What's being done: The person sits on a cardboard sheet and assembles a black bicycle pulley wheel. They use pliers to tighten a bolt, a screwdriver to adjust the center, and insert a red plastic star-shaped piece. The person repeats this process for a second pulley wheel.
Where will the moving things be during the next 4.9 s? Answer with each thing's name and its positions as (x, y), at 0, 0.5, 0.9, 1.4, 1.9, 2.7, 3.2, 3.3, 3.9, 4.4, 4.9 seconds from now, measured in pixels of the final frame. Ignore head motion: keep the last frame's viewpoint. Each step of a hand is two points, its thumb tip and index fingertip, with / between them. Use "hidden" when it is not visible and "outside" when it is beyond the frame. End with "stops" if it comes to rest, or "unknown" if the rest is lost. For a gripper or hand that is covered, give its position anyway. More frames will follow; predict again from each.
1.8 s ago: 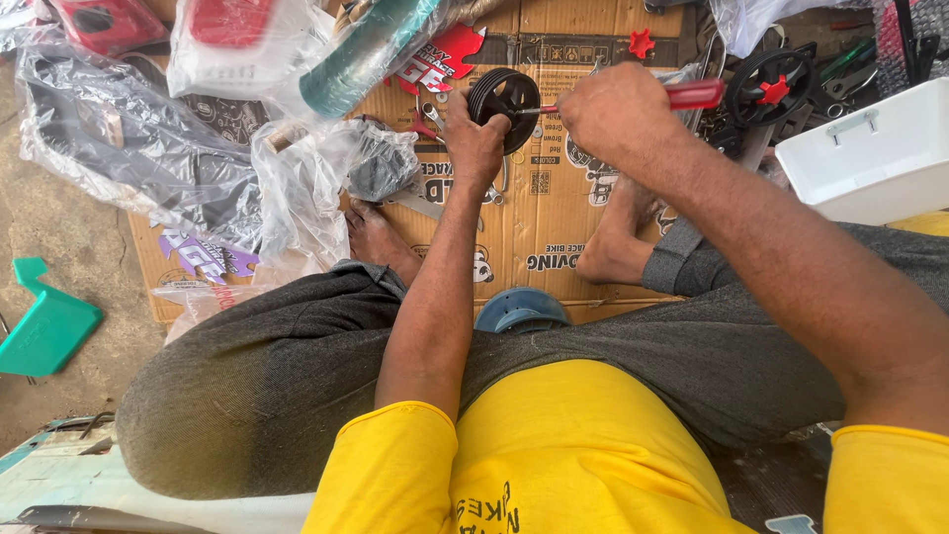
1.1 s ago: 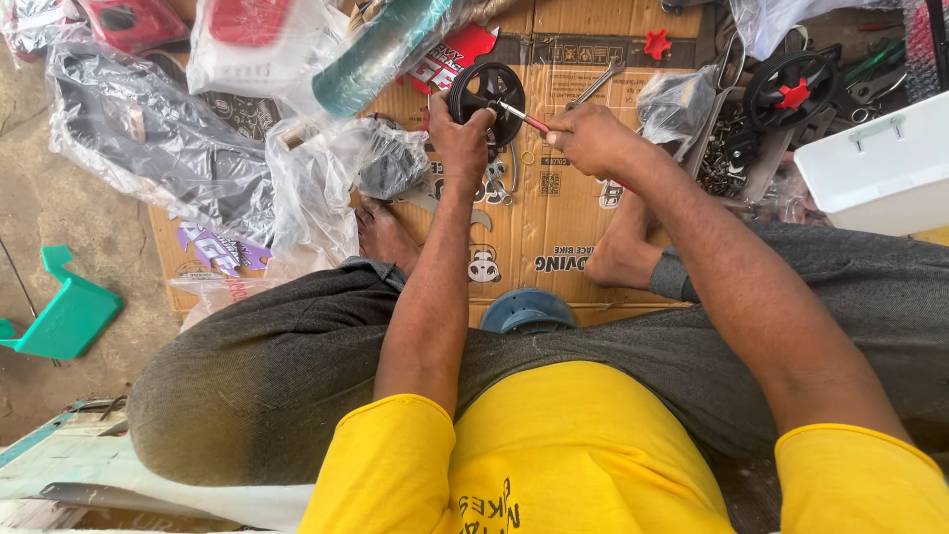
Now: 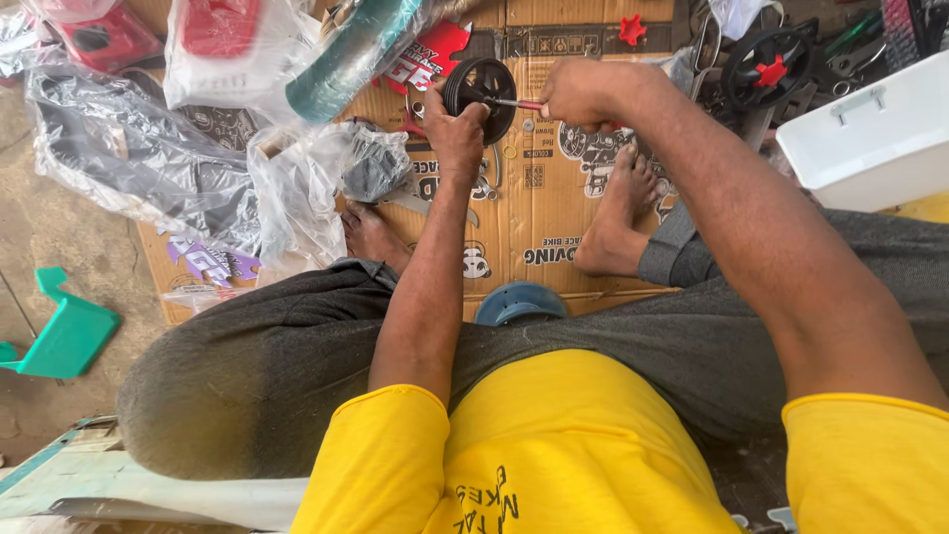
black spoked plastic wheel: (480, 99) (461, 96) (467, 103) (471, 107) (466, 100) (461, 88) outside outside (491, 81) (488, 72) (459, 59)
red-handled screwdriver: (571, 110) (531, 177) (521, 181) (520, 188) (534, 168) (551, 120) outside outside outside outside (640, 5)
left hand: (478, 105)/(457, 80) (461, 101)/(439, 90) (468, 109)/(446, 101) (472, 112)/(450, 101) (464, 106)/(444, 87) (454, 83)/(440, 65) outside outside (527, 6)/outside outside outside
right hand: (559, 111)/(561, 120) (510, 155)/(511, 171) (500, 153)/(499, 170) (500, 156)/(503, 174) (509, 150)/(509, 149) (527, 116)/(534, 116) outside outside (585, 49)/(605, 1) (574, 43)/outside (540, 53)/(580, 41)

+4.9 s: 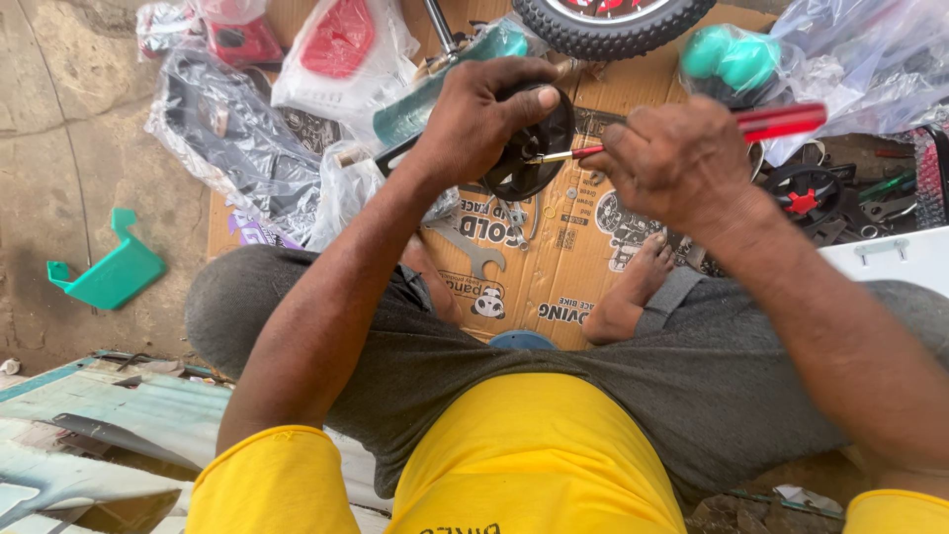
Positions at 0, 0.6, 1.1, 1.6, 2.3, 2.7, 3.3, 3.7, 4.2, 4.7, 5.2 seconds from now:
black spoked plastic wheel: (522, 144) (538, 137) (536, 167) (534, 164) (521, 137) (521, 101) (536, 158) (534, 166) (516, 139) (516, 73) (521, 85)
red-handled screwdriver: (676, 138) (742, 126) (728, 124) (727, 118) (672, 141) (664, 140) (732, 128) (707, 132) (642, 165) (631, 108) (572, 233)
left hand: (550, 88)/(551, 66) (554, 78)/(562, 59) (568, 114)/(568, 92) (568, 111)/(567, 92) (532, 94)/(539, 65) (499, 51)/(512, 16) (553, 111)/(560, 80) (553, 120)/(559, 87) (525, 99)/(525, 61) (498, 28)/outside (488, 34)/(492, 6)
right hand: (588, 153)/(623, 151) (632, 156)/(667, 137) (608, 163)/(635, 141) (609, 160)/(635, 136) (587, 159)/(625, 148) (599, 131)/(622, 127) (619, 158)/(654, 146) (600, 169)/(635, 152) (564, 166)/(595, 165) (581, 110)/(593, 127) (554, 210)/(554, 209)

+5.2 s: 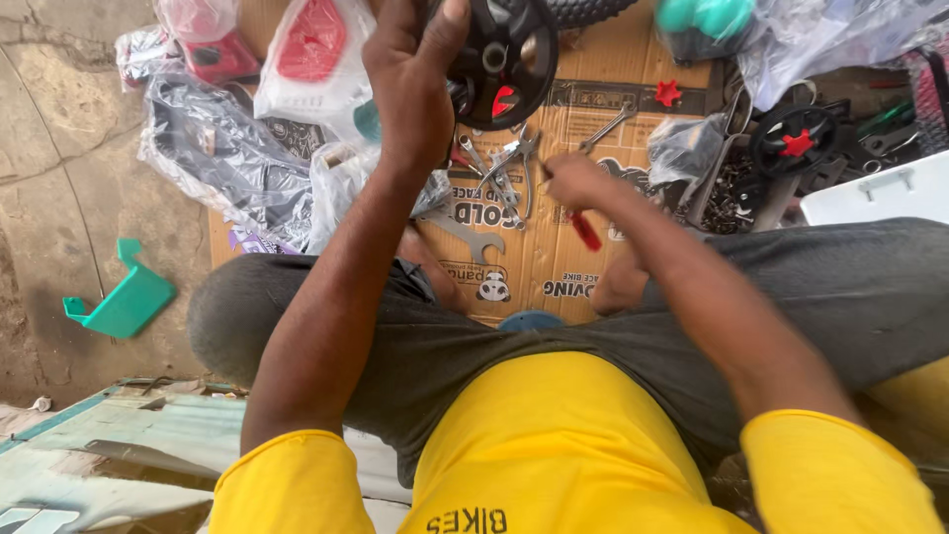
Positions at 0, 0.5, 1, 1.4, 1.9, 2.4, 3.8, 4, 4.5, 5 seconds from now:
black spoked plastic wheel: (494, 56) (475, 38) (497, 49) (506, 49) (495, 50) (490, 60) (525, 68) (522, 71) (519, 72) (513, 76)
red-handled screwdriver: (568, 205) (507, 265) stops
red star-shaped cap: (667, 93) (667, 93) (667, 93) (667, 93) (667, 93) hidden (545, 80) (537, 73) (524, 76) (521, 88)
left hand: (455, 10)/outside (401, 2)/(412, 24) (405, 40)/(424, 39) (418, 31)/(435, 38) (422, 8)/(422, 50) outside (505, 5)/(495, 1) (506, 5)/(495, 9) outside/(496, 7) outside/(489, 18)
right hand: (547, 185)/(548, 185) (520, 173)/(517, 165) (547, 165)/(540, 159) (527, 176)/(537, 169) (512, 186)/(518, 188) (631, 102)/(645, 66) (554, 74)/(527, 55) (537, 65)/(522, 39) (518, 64)/(520, 42) (508, 112)/(503, 68)

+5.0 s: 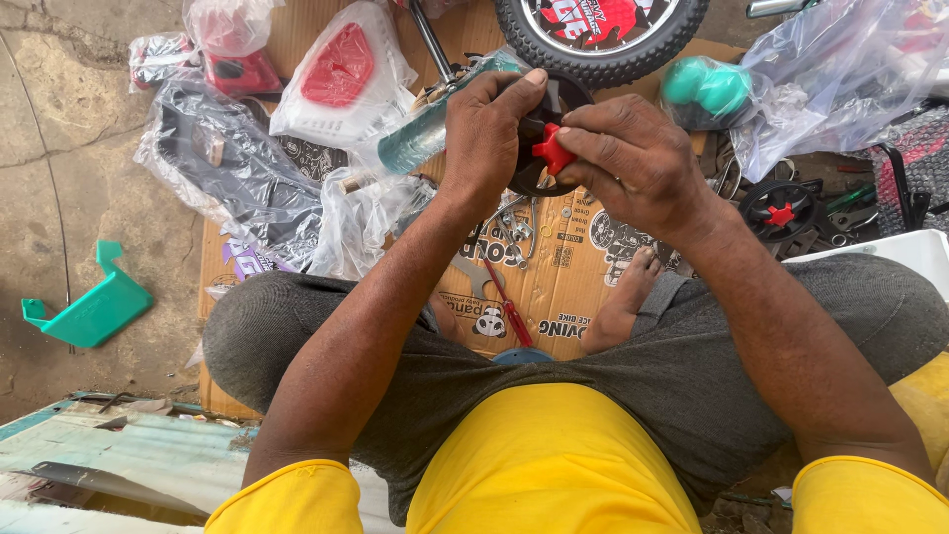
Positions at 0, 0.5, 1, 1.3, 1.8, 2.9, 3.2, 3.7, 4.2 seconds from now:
black spoked plastic wheel: (543, 136) (550, 142) (537, 131) (546, 116) (544, 130) (897, 217) (810, 219) stops
red star-shaped cap: (553, 150) (557, 139) (543, 134) (554, 120) (544, 130) (750, 200) (810, 220) stops
teal fender in plastic wrap: (436, 122) (436, 122) (436, 122) (436, 122) (436, 122) (436, 122) (436, 122) (446, 112) (457, 100)
left hand: (532, 76)/(539, 90) (550, 84)/(552, 97) (535, 72)/(534, 77) (546, 64)/(539, 68) (528, 80)/(535, 77) (660, 126)/(646, 120) (581, 97)/(563, 108) unknown
right hand: (557, 176)/(561, 140) (576, 149)/(570, 137) (571, 145)/(565, 126) outside (681, 24)/(647, 28) outside/(912, 222) (794, 131)/(773, 127) (443, 198)/(454, 175) (416, 175)/(424, 142)

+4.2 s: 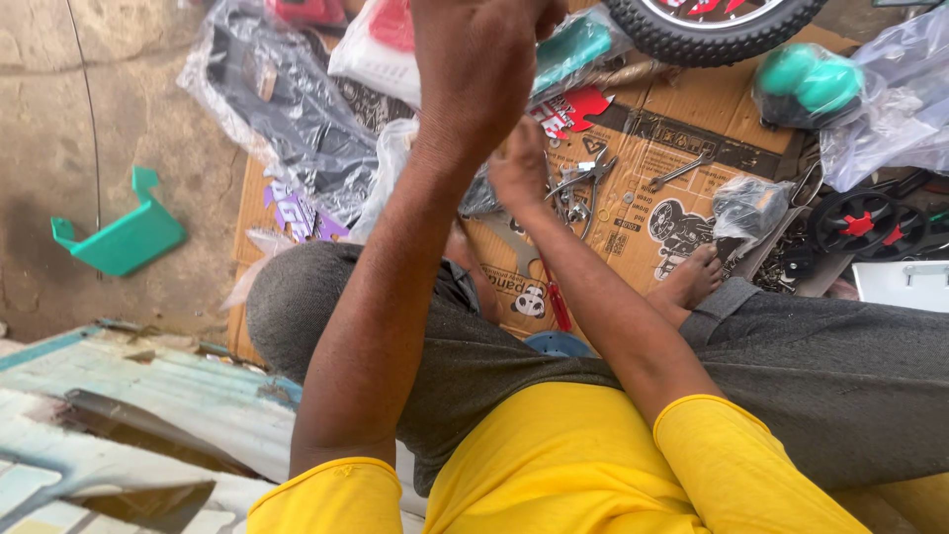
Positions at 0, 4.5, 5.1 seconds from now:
teal fender in plastic wrap: (564, 56) (575, 56) (540, 80)
black pedal in clear bag: (479, 190) (476, 179) (429, 172)
left hand: outside/(542, 14) (299, 54)/(305, 66) (375, 72)/(377, 84)
right hand: (490, 135)/(505, 99) (484, 195)/(495, 168) (554, 187)/(549, 167)

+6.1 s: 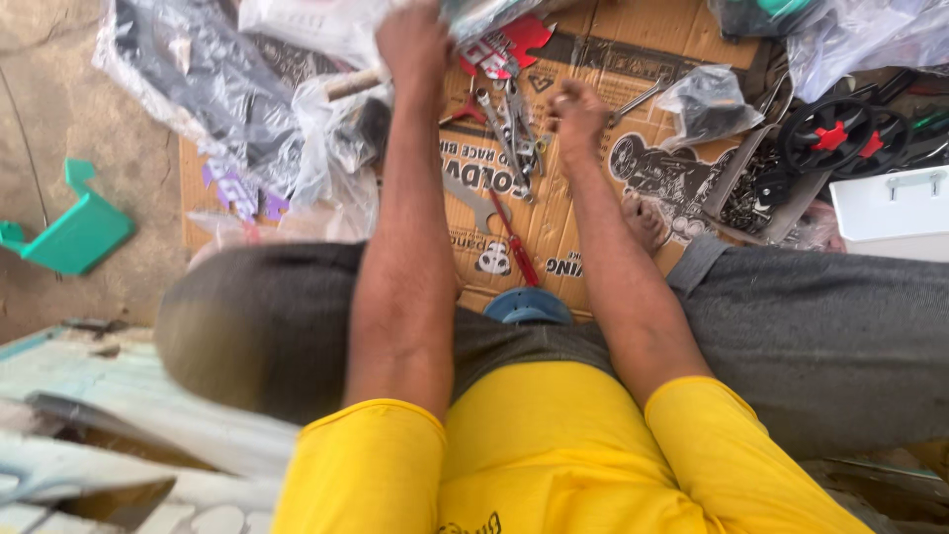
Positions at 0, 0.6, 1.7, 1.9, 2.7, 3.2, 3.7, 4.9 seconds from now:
teal fender in plastic wrap: (489, 12) outside outside outside outside outside outside outside
left hand: outside/(465, 9) (406, 6)/(417, 24) (491, 43)/(475, 24) (456, 37)/outside (481, 105)/(440, 78) (464, 52)/(452, 40) outside outside
right hand: (553, 86)/(555, 65) (541, 60)/(547, 46) (517, 91)/(519, 83) (527, 95)/(530, 89) (667, 82)/(668, 59) (581, 30)/outside outside outside

